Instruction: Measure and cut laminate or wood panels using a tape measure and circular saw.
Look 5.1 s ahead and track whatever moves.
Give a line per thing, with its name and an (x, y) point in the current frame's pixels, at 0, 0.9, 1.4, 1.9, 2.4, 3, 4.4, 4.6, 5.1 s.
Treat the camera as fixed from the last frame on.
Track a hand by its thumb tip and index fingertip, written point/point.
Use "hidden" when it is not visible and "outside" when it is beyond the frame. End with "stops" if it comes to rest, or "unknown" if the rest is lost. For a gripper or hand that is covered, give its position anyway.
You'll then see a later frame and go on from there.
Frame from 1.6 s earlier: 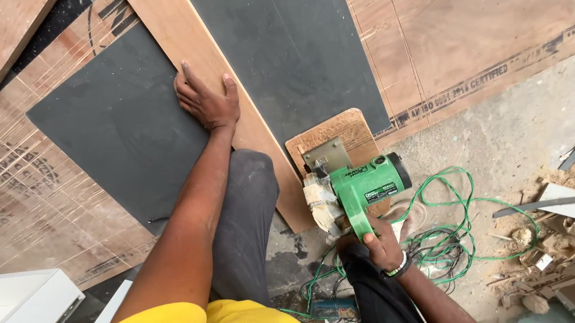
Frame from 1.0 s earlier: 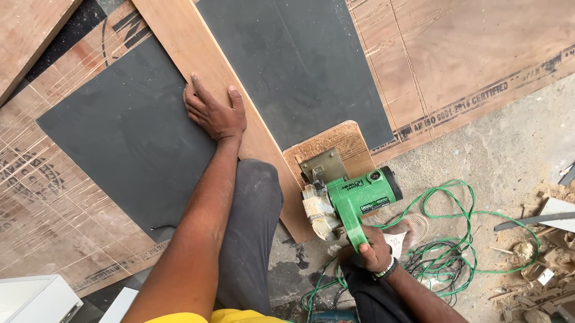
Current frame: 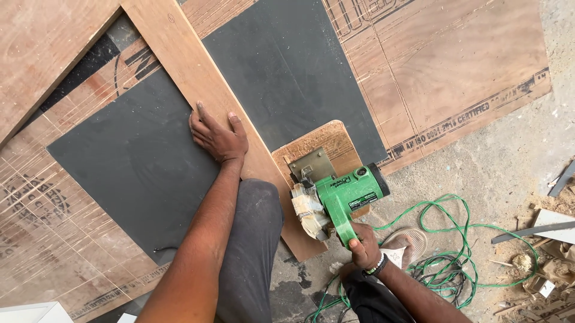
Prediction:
green circular saw: (334, 192) (318, 170) (309, 153) (296, 134) (278, 109) (258, 73) outside outside (401, 92)
right hand: (352, 241)/(341, 236) (335, 214)/(325, 213) (326, 197)/(316, 198) (313, 176)/(304, 179) (293, 146)/(284, 154) (271, 106)/(265, 118) (217, 13)/(219, 36) (215, 16)/(217, 27) (447, 143)/(427, 136)

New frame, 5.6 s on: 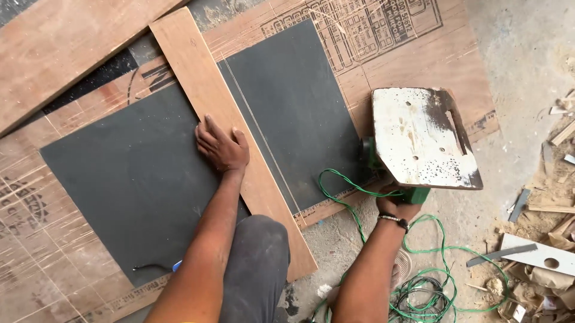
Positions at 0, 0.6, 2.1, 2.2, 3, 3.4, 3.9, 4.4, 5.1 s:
green circular saw: (420, 144) (424, 140) (424, 144) (422, 145) (455, 139) (459, 145) (456, 144) (463, 144) (466, 163)
small dark grey laminate piece: (295, 117) (295, 117) (343, 102) (343, 102) (356, 105) (356, 102) (355, 102) (307, 79) (234, 247)
left hand: (236, 130)/(206, 118) (231, 169)/(190, 150) (330, 153)/(293, 134) (329, 154)/(291, 138) (333, 188)/(340, 155) (344, 168)/(321, 157) (340, 146)/(332, 151) (282, 116)/(279, 127) outside
right hand: (427, 181)/(419, 169) (338, 180)/(331, 185) (424, 201)/(435, 196) (420, 194)/(435, 188) (472, 176)/(480, 172) (469, 181)/(487, 179) (466, 182)/(479, 181) (476, 182)/(489, 179) (414, 261)/(384, 256)

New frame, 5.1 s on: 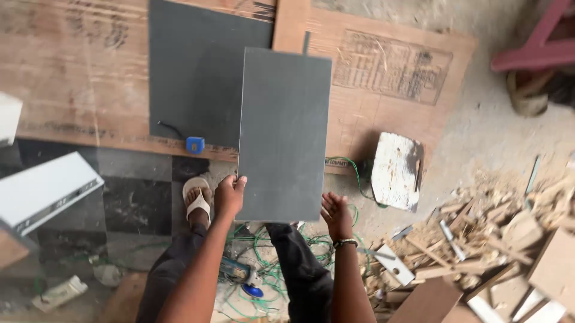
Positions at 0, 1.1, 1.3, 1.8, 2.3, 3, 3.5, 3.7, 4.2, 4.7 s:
small dark grey laminate piece: (284, 136) outside outside outside outside outside outside outside outside outside
left hand: (247, 176)/(243, 179) outside outside/(11, 293) outside outside outside outside outside outside outside
right hand: (344, 201)/(328, 196) (51, 246)/(62, 248) (27, 243)/(50, 234) outside outside outside outside outside outside unknown

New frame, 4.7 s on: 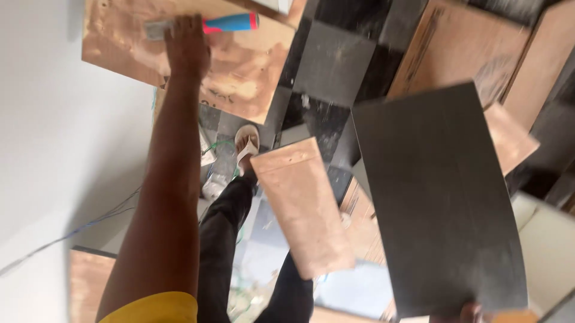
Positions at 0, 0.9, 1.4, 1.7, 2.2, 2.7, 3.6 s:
small dark grey laminate piece: (355, 204) (274, 142) (188, 54) (178, 38) (175, 34) (177, 34) (178, 54)
chisel with blue and red handle: (205, 26) (273, 159) (300, 211) stops
left hand: (208, 45)/(195, 17) (269, 198)/(269, 187) (137, 115)/(100, 69) (99, 67)/(83, 28) (101, 74)/(77, 28) (89, 44)/(89, 43) (174, 106)/(178, 113)

